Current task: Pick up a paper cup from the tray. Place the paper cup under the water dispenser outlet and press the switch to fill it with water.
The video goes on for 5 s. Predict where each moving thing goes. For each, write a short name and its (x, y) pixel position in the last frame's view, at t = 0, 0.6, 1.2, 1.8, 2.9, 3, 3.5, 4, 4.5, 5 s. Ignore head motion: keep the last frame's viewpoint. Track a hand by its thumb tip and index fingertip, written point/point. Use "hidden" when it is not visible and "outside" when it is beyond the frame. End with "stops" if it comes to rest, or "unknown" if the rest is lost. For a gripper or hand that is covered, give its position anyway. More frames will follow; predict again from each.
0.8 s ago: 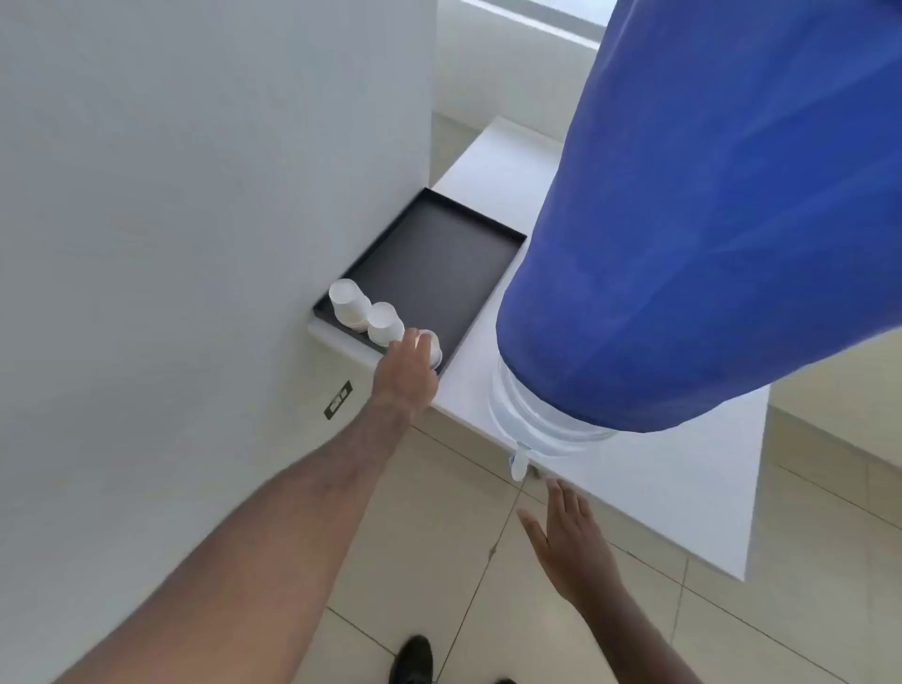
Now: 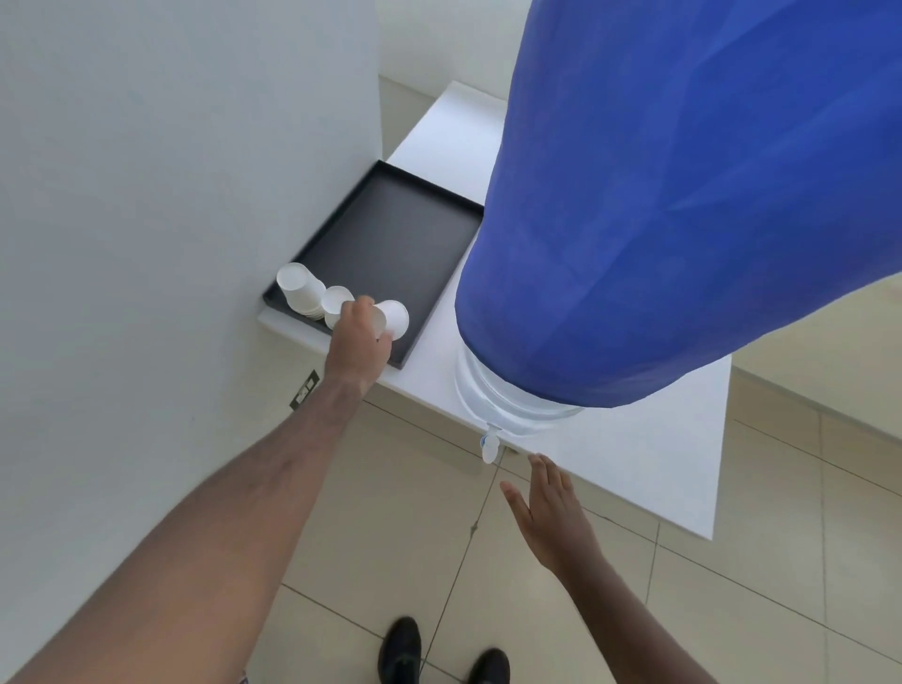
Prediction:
white paper cup: (388, 320) (400, 423) (504, 496) (520, 488) (494, 459) stops
left hand: (387, 332)/(371, 308) (369, 425)/(394, 430) (475, 483)/(512, 498) (490, 468)/(486, 441) (486, 464)/(492, 442) (486, 462)/(491, 441) (491, 457)/(492, 439) (498, 441)/(492, 447) (497, 438)/(497, 437) (496, 437)/(497, 437)
right hand: (507, 485)/(534, 454) (486, 508)/(508, 475) (488, 524)/(513, 486) (508, 509)/(529, 474) (478, 473)/(496, 447) stops

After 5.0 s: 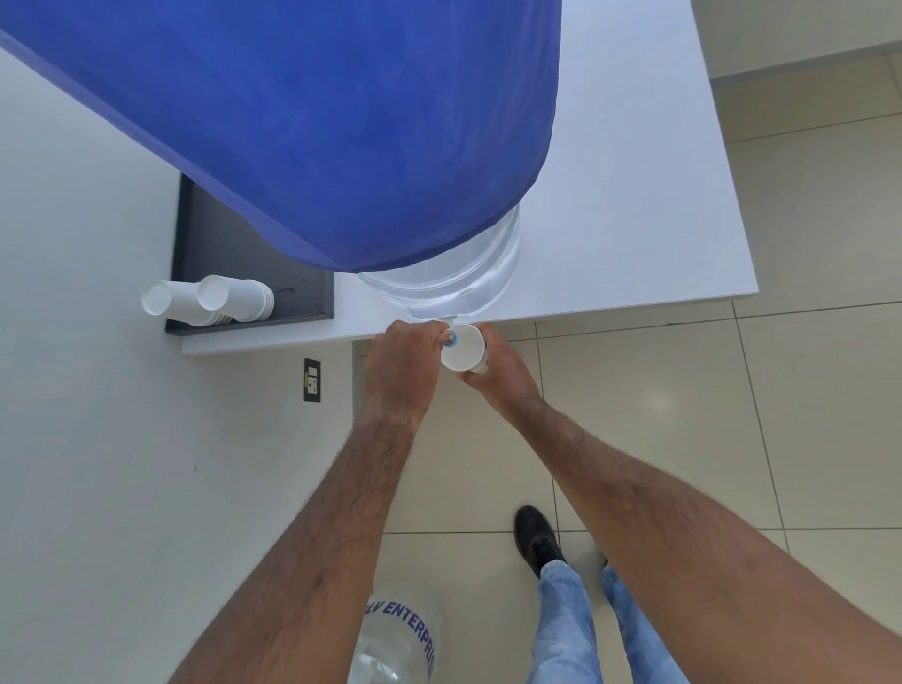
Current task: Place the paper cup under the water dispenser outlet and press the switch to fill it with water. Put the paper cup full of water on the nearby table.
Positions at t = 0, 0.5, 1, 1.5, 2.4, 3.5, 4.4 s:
white paper cup: (464, 348) (465, 349) (463, 349) (465, 349) (525, 354) (635, 238) (629, 245)
left hand: (438, 331)/(443, 329) (441, 331)/(444, 326) (444, 331)/(441, 333) (444, 361)/(441, 343) (467, 366)/(465, 342) (545, 392)/(544, 351) (547, 368)/(533, 331)
right hand: (458, 372)/(466, 334) (459, 373)/(465, 335) (458, 374)/(466, 335) (452, 372)/(462, 336) (518, 378)/(530, 337) (617, 268)/(645, 225) (624, 285)/(654, 238)

